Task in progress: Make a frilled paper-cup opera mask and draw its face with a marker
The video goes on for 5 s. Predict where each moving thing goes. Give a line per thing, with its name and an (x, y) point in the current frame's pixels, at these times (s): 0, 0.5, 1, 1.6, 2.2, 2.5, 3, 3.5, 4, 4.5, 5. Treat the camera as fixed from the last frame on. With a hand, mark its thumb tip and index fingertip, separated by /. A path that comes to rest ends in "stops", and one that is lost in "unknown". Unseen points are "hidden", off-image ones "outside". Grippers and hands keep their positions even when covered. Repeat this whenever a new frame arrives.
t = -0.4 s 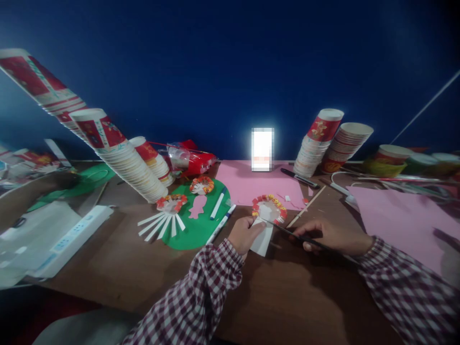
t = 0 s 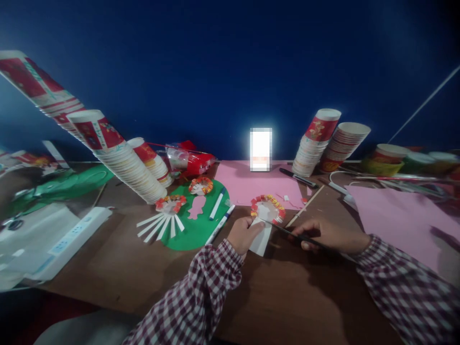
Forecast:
right hand: (301, 247)/(290, 242) (299, 246)/(290, 242) (299, 245)/(290, 242) (298, 247)/(287, 242) (296, 244)/(287, 239) (295, 244)/(288, 241) (297, 245)/(288, 240) (296, 244)/(288, 241) (295, 243)/(287, 241) (294, 239)/(286, 239) (296, 242)/(288, 241)

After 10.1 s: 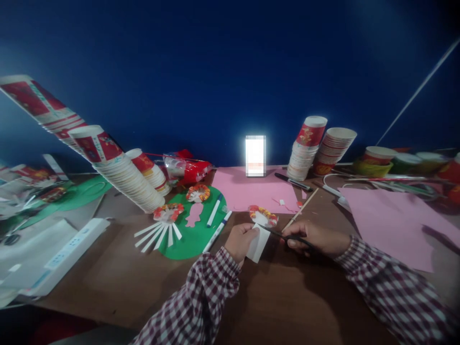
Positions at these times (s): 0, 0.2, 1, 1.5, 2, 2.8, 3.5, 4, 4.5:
frilled red and yellow paper-cup mask: (263, 217) (263, 217) (263, 217) (263, 222) (261, 223) (256, 210) stops
black-handled scissors: (282, 237) (283, 241) (279, 265) (281, 265) (284, 260) (289, 224) (285, 233) stops
white paper-cup flap: (258, 244) (243, 230) (237, 211) (236, 203) stops
left hand: (263, 228)/(265, 233) (247, 215)/(250, 216) (240, 211)/(238, 200) (258, 217)/(256, 204) (253, 215)/(255, 210) (257, 209)/(257, 203) (258, 210)/(255, 206) stops
right hand: (288, 242)/(283, 246) (292, 253)/(286, 244) (302, 276)/(282, 253) (303, 267)/(279, 248) (305, 265)/(281, 247) (283, 230)/(278, 216) (281, 238)/(271, 224) stops

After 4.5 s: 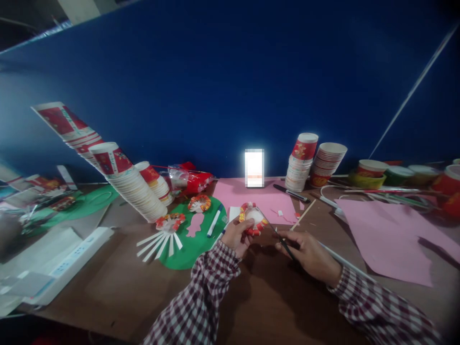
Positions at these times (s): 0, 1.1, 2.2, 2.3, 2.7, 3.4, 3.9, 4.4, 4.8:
frilled red and yellow paper-cup mask: (252, 219) (251, 220) (251, 220) (250, 220) (245, 217) (247, 220) (265, 238) stops
black-handled scissors: (282, 241) (285, 244) (282, 237) (283, 237) (286, 234) (278, 243) (293, 264) stops
left hand: (255, 219)/(251, 218) (254, 219)/(253, 214) (253, 219)/(252, 217) (253, 219)/(252, 217) (247, 216)/(245, 216) (253, 217)/(252, 210) (272, 237)/(270, 226) stops
right hand: (277, 246)/(269, 237) (278, 247)/(272, 242) (279, 244)/(274, 243) (279, 244)/(274, 243) (283, 242)/(284, 232) (286, 248)/(285, 245) (280, 235)/(279, 239) (281, 234)/(275, 234) (285, 235)/(280, 236)

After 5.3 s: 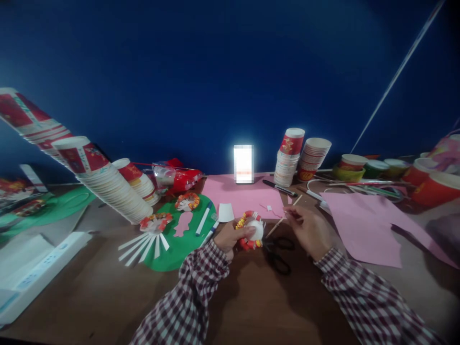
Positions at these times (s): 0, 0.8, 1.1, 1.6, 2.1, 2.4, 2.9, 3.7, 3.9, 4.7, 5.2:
frilled red and yellow paper-cup mask: (250, 231) (258, 245) (258, 248) (257, 249) (255, 249) (257, 249) (242, 227) (234, 215) (232, 214) (230, 209) (233, 213)
black-handled scissors: (273, 251) (273, 251) (273, 251) (273, 251) (273, 251) (273, 251) (273, 248) (270, 244) (270, 242) (264, 233) (261, 239)
left hand: (256, 228)/(257, 220) (263, 238)/(261, 234) (263, 245)/(260, 238) (260, 246)/(261, 240) (258, 247)/(262, 241) (262, 246)/(260, 239) (244, 217)/(243, 215) (238, 215)/(236, 208) (235, 213)/(233, 207) (231, 212)/(229, 207) (236, 214)/(234, 208)
right hand: (288, 215)/(284, 209) (267, 235)/(266, 238) (267, 235)/(268, 242) (268, 237)/(267, 242) (268, 240)/(269, 243) (271, 228)/(277, 237) (274, 246)/(278, 245) (285, 256)/(274, 242) (287, 252)/(277, 246) (264, 244)/(261, 232) (262, 248)/(257, 238)

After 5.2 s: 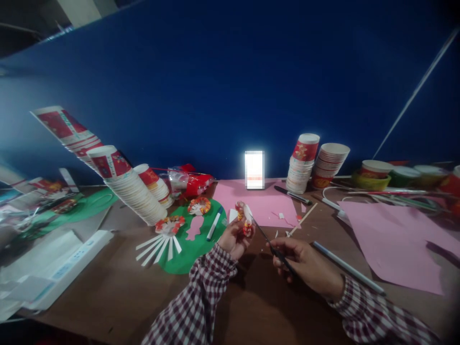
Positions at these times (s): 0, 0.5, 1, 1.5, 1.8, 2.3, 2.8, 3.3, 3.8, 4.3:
frilled red and yellow paper-cup mask: (244, 219) (243, 224) (243, 226) (243, 226) (244, 226) (244, 227) stops
right hand: (274, 258)/(269, 247) (274, 259)/(268, 247) (273, 260)/(268, 248) (272, 261)/(265, 249) (270, 261)/(264, 251) (270, 261)/(264, 252) (270, 261)/(265, 256) stops

